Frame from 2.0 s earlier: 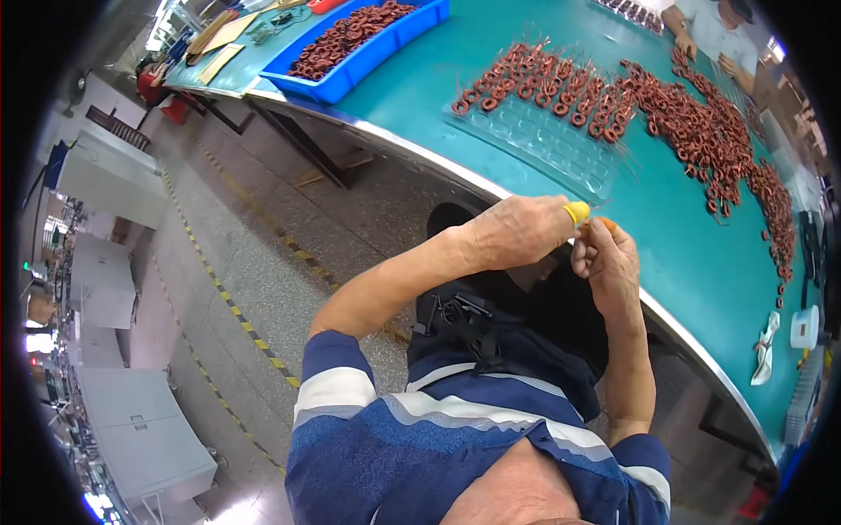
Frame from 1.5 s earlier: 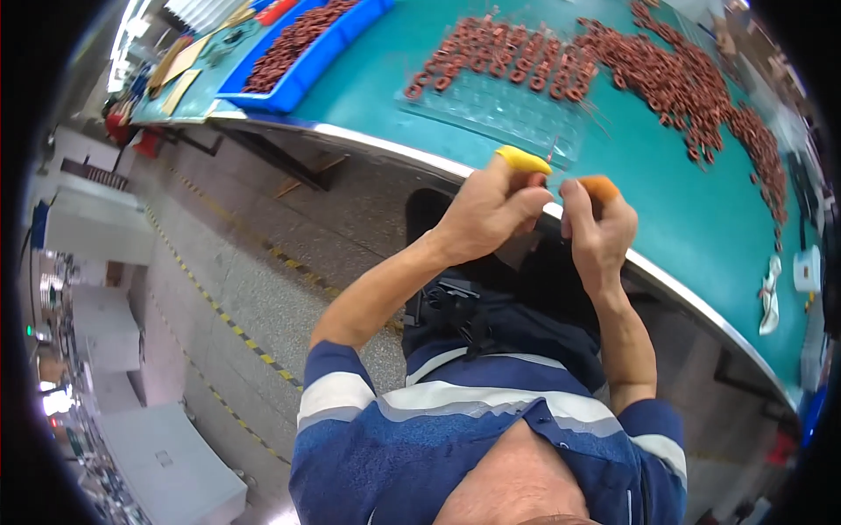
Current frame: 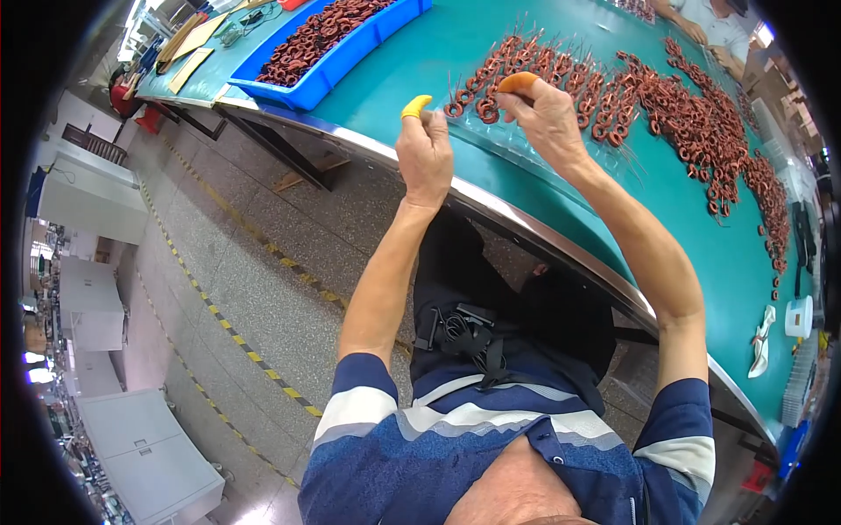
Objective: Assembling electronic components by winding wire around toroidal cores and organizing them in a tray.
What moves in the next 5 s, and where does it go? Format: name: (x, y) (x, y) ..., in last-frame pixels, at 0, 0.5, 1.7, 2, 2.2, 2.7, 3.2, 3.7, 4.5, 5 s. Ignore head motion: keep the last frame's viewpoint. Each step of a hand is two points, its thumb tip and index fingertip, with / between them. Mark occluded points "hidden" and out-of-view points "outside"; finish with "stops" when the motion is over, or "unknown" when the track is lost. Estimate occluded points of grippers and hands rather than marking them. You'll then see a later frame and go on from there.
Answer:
copper-wound toroidal coil: hidden hidden hidden hidden hidden hidden (693, 130) (669, 208) (665, 229) (669, 216)
left hand: (442, 112)/(430, 101) (455, 123)/(444, 110) (443, 128)/(443, 121) (447, 126)/(447, 119) (443, 129)/(443, 122) (443, 127)/(442, 120) (443, 127)/(443, 120) (497, 133)/(498, 119) (662, 238)/(667, 224) (673, 204)/(665, 205)
right hand: (502, 97)/(501, 91) (571, 107)/(577, 93) (631, 148)/(621, 139) (627, 156)/(613, 141) (665, 140)/(653, 120) (674, 145)/(687, 124) (703, 141)/(702, 141) (702, 184)/(691, 186) (709, 191)/(704, 185) (685, 218)/(677, 209)

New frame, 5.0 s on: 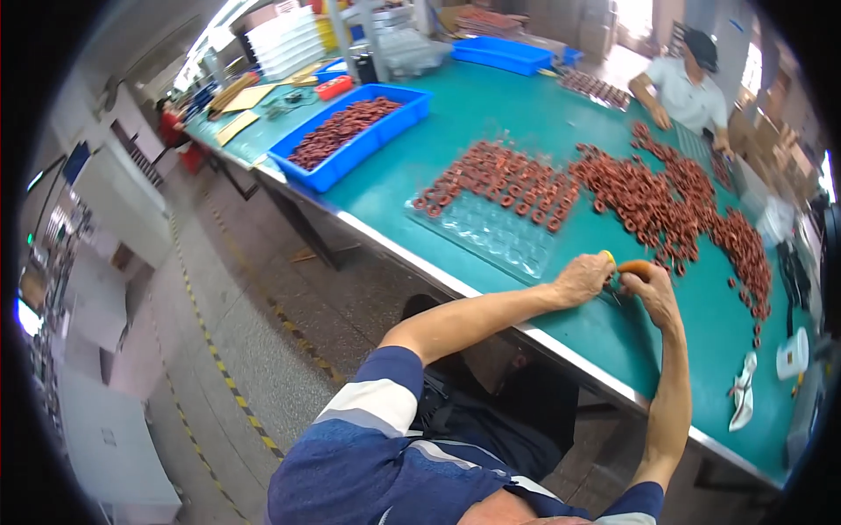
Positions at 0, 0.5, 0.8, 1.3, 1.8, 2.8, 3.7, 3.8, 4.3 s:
copper-wound toroidal coil: (611, 278) (611, 262) (615, 262) (600, 266) (581, 271) (572, 273) (555, 271) (556, 272) (555, 289)
left hand: (613, 266)/(609, 269) (618, 273)/(615, 260) (622, 268)/(618, 256) (619, 273)/(620, 262) (594, 276)/(597, 265) (578, 277)/(581, 274) (565, 281)/(569, 271) (564, 282)/(568, 271) (562, 287)/(565, 292)
right hand: (625, 276)/(620, 270) (631, 254)/(620, 254) (633, 252)/(621, 256) (626, 256)/(613, 266) (597, 285)/(604, 287) (594, 284)/(602, 282) (586, 277)/(573, 281) (587, 277)/(574, 282) (585, 283)/(579, 287)

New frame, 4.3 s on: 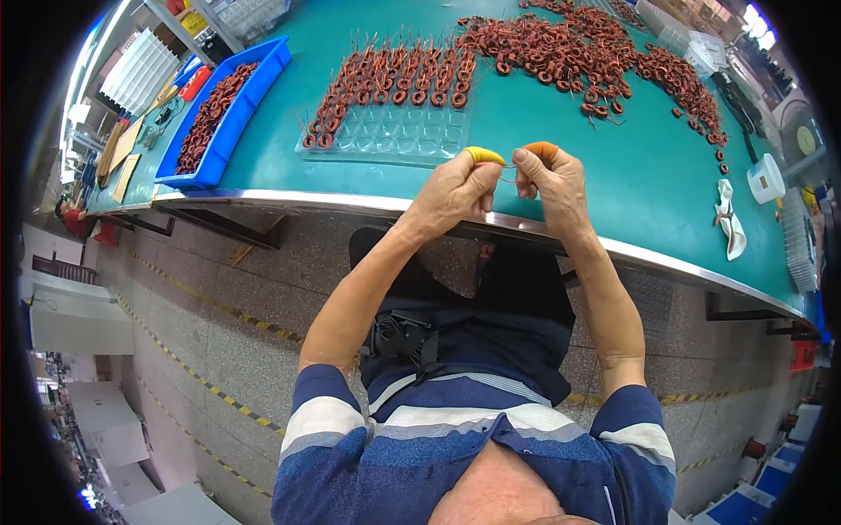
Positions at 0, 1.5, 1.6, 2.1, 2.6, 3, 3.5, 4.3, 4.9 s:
copper-wound toroidal coil: (489, 168) (494, 175) (498, 169) (473, 178) (439, 162) (412, 150) (354, 111) stops
copper-wound toroidal coil: (587, 109) (587, 109) (587, 109) (587, 109) (587, 109) (587, 109) (587, 109) (593, 112) (554, 129)
left hand: (496, 163)/(501, 167) (506, 193)/(493, 170) (505, 183)/(501, 167) (473, 172)/(482, 167) (469, 176)/(478, 174) (421, 154)/(415, 136) (404, 165)/(395, 162) (393, 161)/(394, 152) (390, 161)/(390, 153)
right hand: (519, 151)/(515, 158) (517, 167)/(515, 180) (522, 162)/(517, 178) (491, 169)/(499, 153) (482, 169)/(492, 149) (438, 127)/(444, 120) (362, 95)/(372, 85) (594, 121)/(598, 109) (556, 138)/(558, 122)

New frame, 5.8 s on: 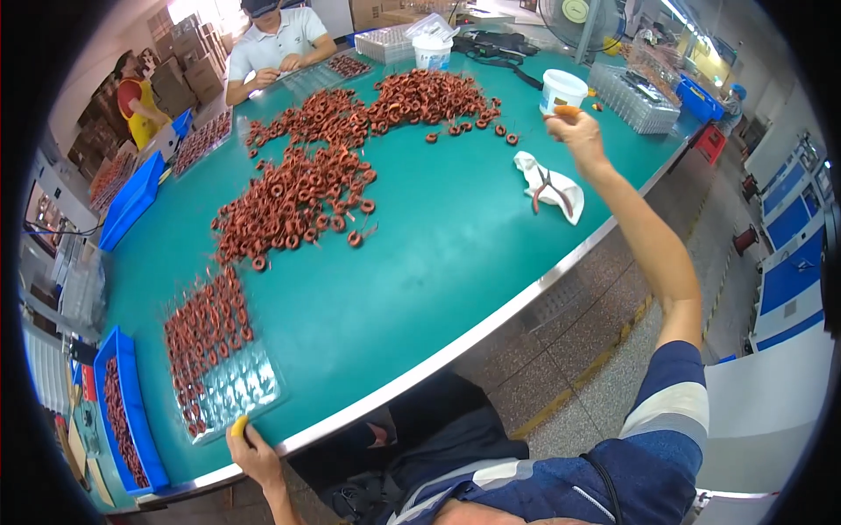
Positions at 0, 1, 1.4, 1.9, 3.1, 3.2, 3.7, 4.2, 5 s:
copper-wound toroidal coil with long leads: (513, 139) (513, 144) (438, 180) (316, 355) hidden hidden (298, 384) (314, 385) (340, 394)
left hand: (247, 426)/(244, 419) (246, 426)/(244, 420) (268, 414)/(258, 399) (298, 391)/(302, 366) (298, 380)/(312, 374) (277, 397)/(291, 387) (285, 417)/(277, 394) (312, 420)/(298, 404) (328, 426)/(330, 403)
right hand: (548, 115)/(555, 105) (517, 143)/(519, 141) (455, 181)/(453, 173) (331, 373)/(311, 341) (309, 375)/(309, 372) (289, 379)/(292, 373) (312, 372)/(303, 361) (307, 384)/(314, 394) (326, 386)/(332, 387)

